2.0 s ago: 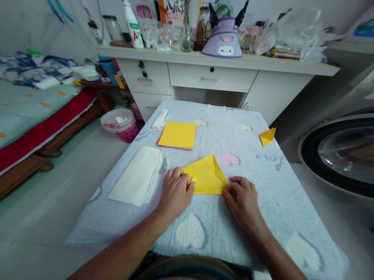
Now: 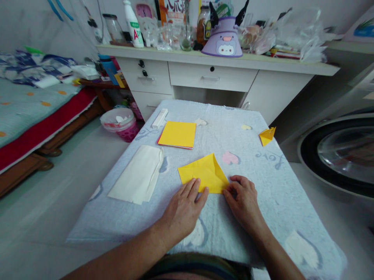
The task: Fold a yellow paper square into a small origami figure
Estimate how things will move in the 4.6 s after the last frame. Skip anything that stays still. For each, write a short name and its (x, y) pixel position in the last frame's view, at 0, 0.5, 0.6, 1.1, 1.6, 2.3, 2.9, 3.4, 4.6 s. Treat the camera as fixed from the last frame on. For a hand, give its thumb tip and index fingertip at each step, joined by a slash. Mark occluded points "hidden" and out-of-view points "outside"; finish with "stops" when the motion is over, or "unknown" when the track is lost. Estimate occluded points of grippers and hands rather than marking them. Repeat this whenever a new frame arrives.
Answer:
left hand: (197, 203)/(207, 190) (200, 203)/(211, 193) (205, 205)/(212, 193) (214, 218)/(218, 196) (214, 218)/(218, 195) (214, 219)/(218, 195) (211, 217)/(221, 197) (211, 217)/(221, 196) (225, 221)/(225, 194)
right hand: (226, 190)/(226, 192) (229, 191)/(228, 193) (230, 191)/(228, 194) (236, 198)/(231, 193) (238, 197)/(234, 190) (231, 191)/(229, 192) (232, 191)/(229, 192) (231, 191)/(229, 192) (232, 194)/(232, 187)

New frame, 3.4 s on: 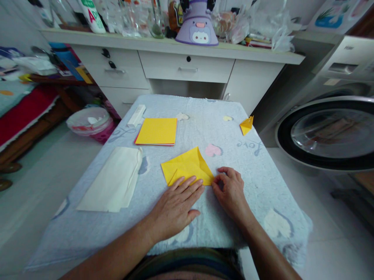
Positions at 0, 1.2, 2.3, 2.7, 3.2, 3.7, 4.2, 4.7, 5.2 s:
left hand: (197, 210)/(205, 189) (210, 212)/(210, 186) (209, 212)/(209, 186) (209, 212)/(207, 185) (206, 218)/(201, 184) (190, 209)/(184, 180) (175, 218)/(176, 189) (174, 217)/(174, 190) (170, 216)/(171, 192)
right hand: (216, 182)/(214, 184) (216, 185)/(216, 178) (218, 183)/(217, 174) (218, 189)/(208, 180) (208, 193)/(200, 186) (193, 203)/(190, 183) (185, 210)/(184, 186) (202, 211)/(199, 188) (223, 196)/(220, 185)

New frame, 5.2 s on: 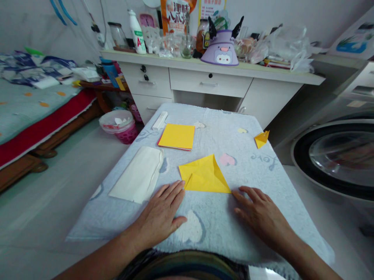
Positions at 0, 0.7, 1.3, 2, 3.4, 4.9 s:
white tissue sheet: (139, 175) (139, 175) (144, 171) (146, 170) (144, 172) (139, 174)
left hand: (183, 217)/(186, 194) (151, 176)/(144, 164) (146, 173)/(140, 163) (144, 168)/(137, 152) (132, 166)/(137, 152) (191, 186)/(198, 179)
right hand: (235, 206)/(232, 194) (218, 174)/(216, 167) (217, 175)/(216, 168) (218, 176)/(215, 169) (218, 176)/(215, 168) (224, 171)/(223, 163)

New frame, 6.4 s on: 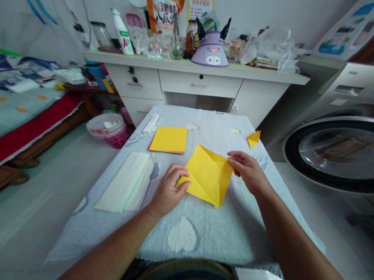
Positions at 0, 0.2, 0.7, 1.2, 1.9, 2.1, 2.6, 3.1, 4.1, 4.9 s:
creased yellow paper square: (207, 175) (208, 175) (209, 178) (210, 178) (206, 176) (206, 176) (208, 177) (205, 177) (204, 196) (206, 180)
left hand: (187, 181)/(189, 178) (189, 180)/(183, 161) (191, 179)/(189, 167) (190, 178)/(188, 167) (188, 181)/(190, 163) (193, 182)/(190, 163) (190, 182)/(191, 164) (189, 174)/(190, 169) (192, 208)/(204, 202) (193, 182)/(207, 182)
right hand: (228, 159)/(228, 155) (229, 159)/(231, 160) (230, 164)/(231, 163) (245, 157)/(228, 161) (223, 171)/(224, 172) (225, 171)/(225, 172) (229, 170)/(230, 171) (224, 174)/(222, 173) (225, 203)/(214, 194) (224, 178)/(212, 167)

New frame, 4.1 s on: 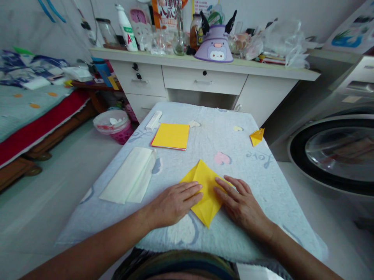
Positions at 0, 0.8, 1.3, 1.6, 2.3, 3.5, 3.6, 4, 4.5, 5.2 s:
creased yellow paper square: (204, 192) (206, 176) (205, 181) (205, 176) (205, 170) (206, 170) (207, 170) (209, 176) (207, 184) (208, 188)
left hand: (192, 203)/(204, 197) (193, 177)/(207, 177) (192, 194)/(201, 191) (193, 189)/(199, 189) (196, 171)/(198, 163) (197, 173)/(199, 159) (198, 173)/(200, 166) (200, 175)/(199, 176) (202, 177)/(193, 182) (206, 177)/(198, 182)
right hand: (224, 200)/(214, 190) (224, 175)/(212, 163) (222, 193)/(210, 181) (222, 194)/(210, 184) (216, 170)/(214, 168) (213, 172)/(214, 157) (214, 173)/(214, 160) (214, 171)/(216, 177) (211, 177)/(210, 178) (210, 175)/(211, 181)

